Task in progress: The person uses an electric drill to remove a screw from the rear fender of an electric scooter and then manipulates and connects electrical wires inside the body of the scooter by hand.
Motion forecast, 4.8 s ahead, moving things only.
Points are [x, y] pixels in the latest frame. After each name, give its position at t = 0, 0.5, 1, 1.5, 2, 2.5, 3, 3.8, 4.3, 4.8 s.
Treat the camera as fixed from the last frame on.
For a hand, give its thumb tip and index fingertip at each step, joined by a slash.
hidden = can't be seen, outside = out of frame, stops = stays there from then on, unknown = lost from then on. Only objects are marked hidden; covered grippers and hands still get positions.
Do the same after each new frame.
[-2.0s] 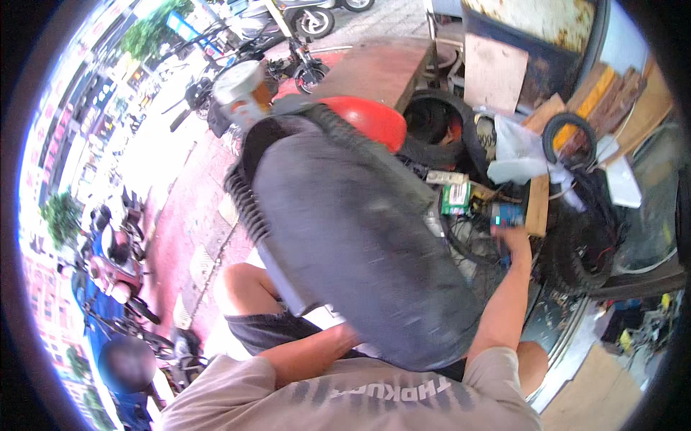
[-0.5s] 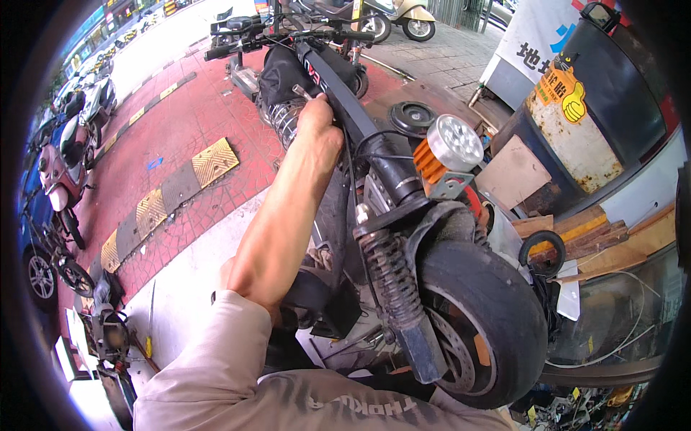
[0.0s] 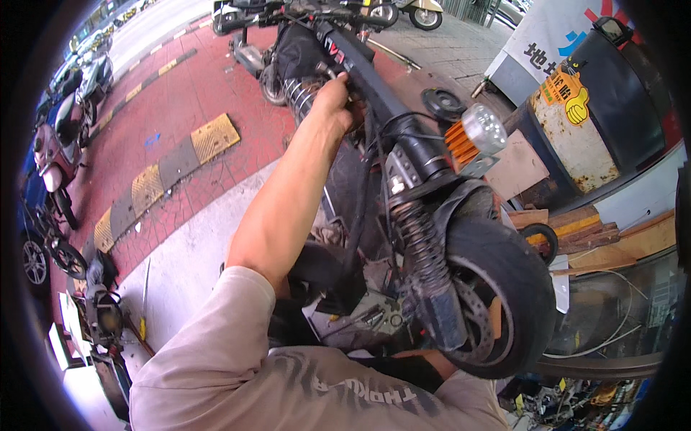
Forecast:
black electric scooter: [383, 183] [409, 183] [429, 188] [411, 192] [409, 192] [408, 192] [405, 195] [394, 201] [402, 169] [412, 192]
L-shaped metal socket wrench: [327, 73] [345, 71] [346, 72] [347, 73] [349, 71] [355, 73] [364, 60] [419, 37] [392, 25] [387, 30]
red plastic fender: [484, 196] [484, 196] [484, 196] [484, 196] [484, 196] [484, 196] [484, 196] [484, 196] [484, 196] [502, 140]
left hand: [350, 77]/[365, 80] [364, 77]/[373, 90] [380, 69]/[401, 67] [353, 44]/[393, 54] [351, 48]/[396, 60] [352, 46]/[398, 62] [357, 26]/[406, 41] outside/[452, 2] outside outside
right hand: [347, 258]/[348, 249] [623, 377]/[637, 334] [296, 254]/[334, 241] [355, 217]/[398, 252] [393, 212]/[400, 266] [405, 218]/[416, 277] [409, 220]/[421, 274] [570, 276]/[578, 281] [502, 240]/[514, 210] [493, 163]/[504, 150]

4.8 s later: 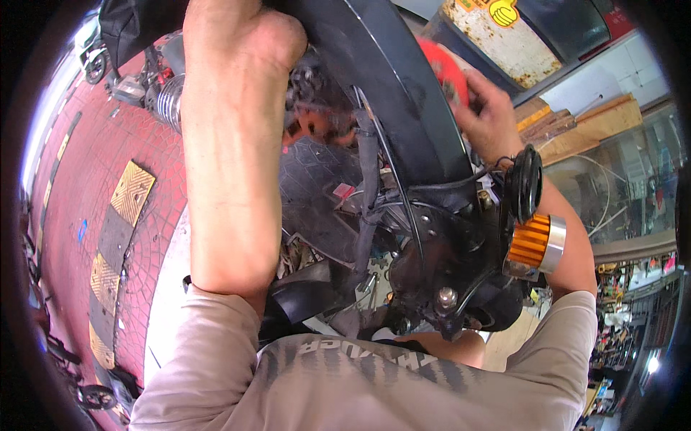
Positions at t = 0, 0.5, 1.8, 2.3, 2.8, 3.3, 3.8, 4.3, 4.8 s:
black electric scooter: [356, 183] [348, 192] [338, 166] [365, 216] [379, 207] stops
blue cordless drill: [426, 277] [426, 277] [426, 277] [426, 277] [426, 277] [424, 268] [450, 240] [456, 162] [423, 160]
L-shaped metal socket wrench: outside outside [186, 51] [170, 333] [387, 312] [390, 265] [372, 258] [346, 225] [348, 217]
red plastic fender: [443, 75] [429, 104] [409, 151] stops
left hand: outside outside [215, 28]/[230, 25] [52, 327]/[145, 198] [392, 320]/[387, 326] [391, 273]/[390, 274] [366, 248]/[380, 251] [344, 216]/[354, 224] [345, 206]/[354, 217]
right hand: [438, 106]/[444, 83] [444, 155]/[426, 142] [525, 300]/[534, 224] [566, 313]/[543, 242] [404, 238]/[407, 234] [414, 276]/[424, 283] [431, 239]/[434, 242] [430, 164]/[422, 156] [398, 170]/[392, 161]

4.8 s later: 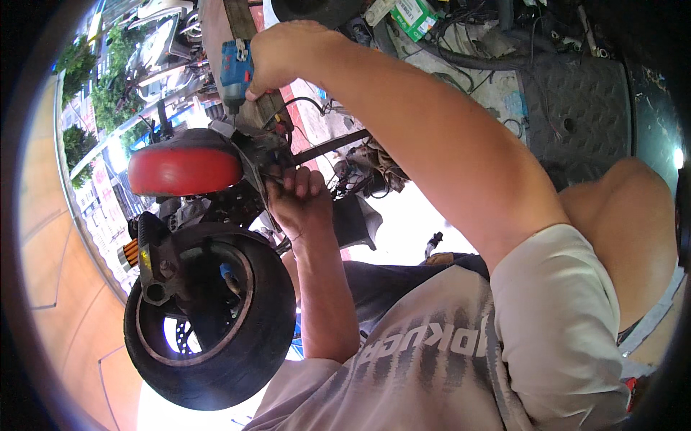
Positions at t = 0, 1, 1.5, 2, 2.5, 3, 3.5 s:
blue cordless drill: [238, 71] [248, 93] [253, 93] [250, 90] [238, 98] [239, 99] [256, 84]
left hand: [265, 172]/[274, 175] [267, 164]/[278, 164] [266, 169]/[279, 168] [269, 163]/[278, 166] [268, 163]/[278, 169] [275, 159]/[284, 166] [290, 166]/[304, 168]
right hand: [256, 97]/[274, 68] [272, 123]/[284, 96] [275, 120]/[287, 92] [275, 118]/[284, 92] [275, 109]/[274, 92] [281, 105]/[286, 84] [296, 88]/[290, 59]

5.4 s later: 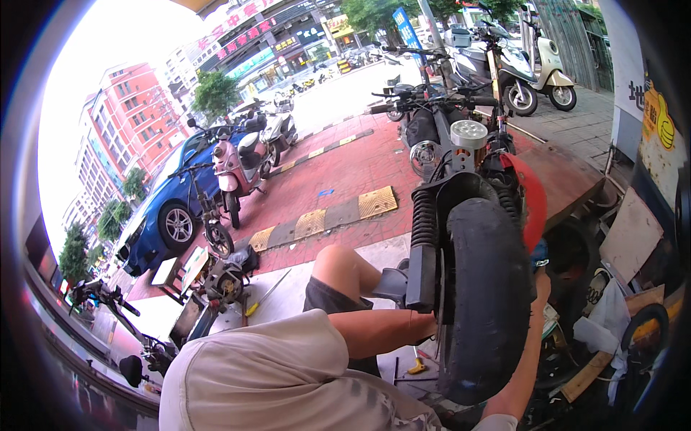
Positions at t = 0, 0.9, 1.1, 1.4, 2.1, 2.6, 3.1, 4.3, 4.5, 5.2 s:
black electric scooter: [459, 194] [459, 194] [459, 194] [459, 194] [459, 194] [459, 194] [459, 194] [426, 234] [414, 232] [414, 232]
blue cordless drill: [539, 255] [609, 278] [623, 282] [648, 345] [214, 412] [307, 298] [331, 273] [353, 281] [357, 287] [356, 302]
L-shaped metal socket wrench: hidden hidden [464, 339] [462, 366] [365, 360] [335, 313] [357, 287] [374, 289] [379, 293] [379, 309]
left hand: [493, 305]/[490, 318] [471, 338]/[464, 346] [464, 349]/[460, 346] [450, 373]/[453, 368] [349, 375]/[380, 362] [310, 305]/[346, 314] [330, 284]/[373, 285] [354, 289]/[378, 287] [356, 299]/[377, 291] [354, 322]/[366, 313]
right hand: [521, 276]/[534, 266] [559, 277]/[564, 272] [613, 293]/[613, 285] unknown

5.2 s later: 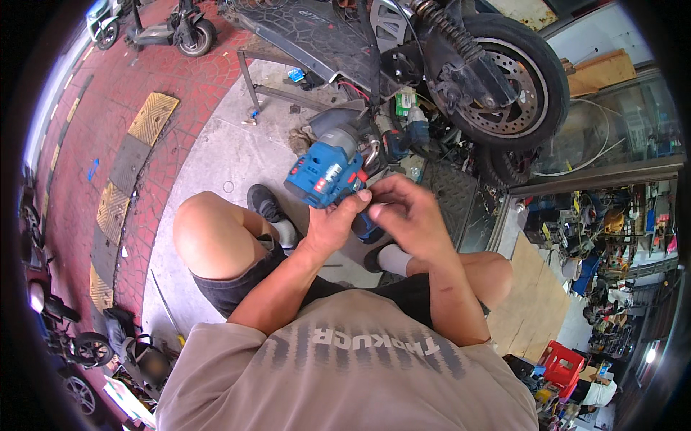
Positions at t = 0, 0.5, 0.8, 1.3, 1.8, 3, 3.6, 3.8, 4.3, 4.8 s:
blue cordless drill: [333, 178] [354, 188] [283, 153] [298, 147] [311, 137] [308, 130] stops
L-shaped metal socket wrench: [373, 156] [403, 178] [420, 162] [395, 116] [402, 100] hidden hidden hidden hidden hidden
left hand: [363, 194]/[357, 175] [377, 213]/[375, 185] [301, 166]/[306, 155] [311, 153]/[317, 149] [331, 138]/[335, 132] [331, 140]/[328, 131] [335, 137]/[330, 130] stops
right hand: [371, 207]/[373, 188] [420, 165]/[406, 165] [419, 154]/[414, 148] [397, 116]/[396, 111] [391, 107]/[385, 104] [383, 101]/[374, 93] stops

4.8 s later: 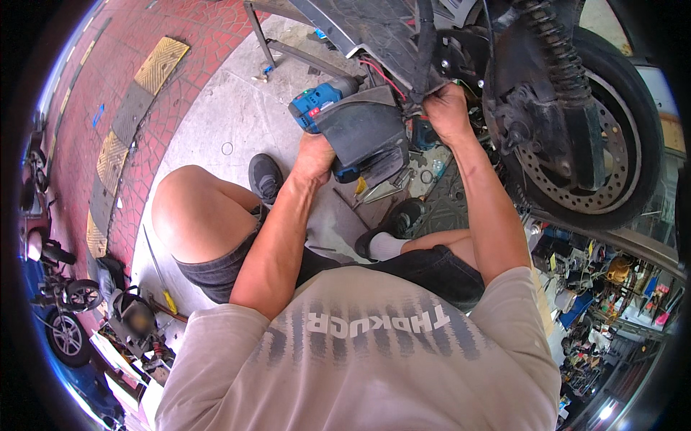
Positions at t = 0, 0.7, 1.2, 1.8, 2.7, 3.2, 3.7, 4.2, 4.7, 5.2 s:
left hand: [350, 122]/[349, 111] [348, 117]/[348, 110] [352, 122]/[352, 112] [355, 126]/[355, 116] [358, 124]/[358, 113] [359, 121]/[360, 112] [361, 122]/[354, 108] [359, 121]/[363, 116] [355, 122]/[353, 110] [354, 120]/[354, 109]
right hand: [419, 87]/[409, 71] [419, 91]/[409, 78] [419, 95]/[409, 75] [416, 94]/[410, 78] [418, 94]/[410, 80] [419, 96]/[414, 79] [416, 96]/[414, 84] [416, 96]/[414, 80] stops

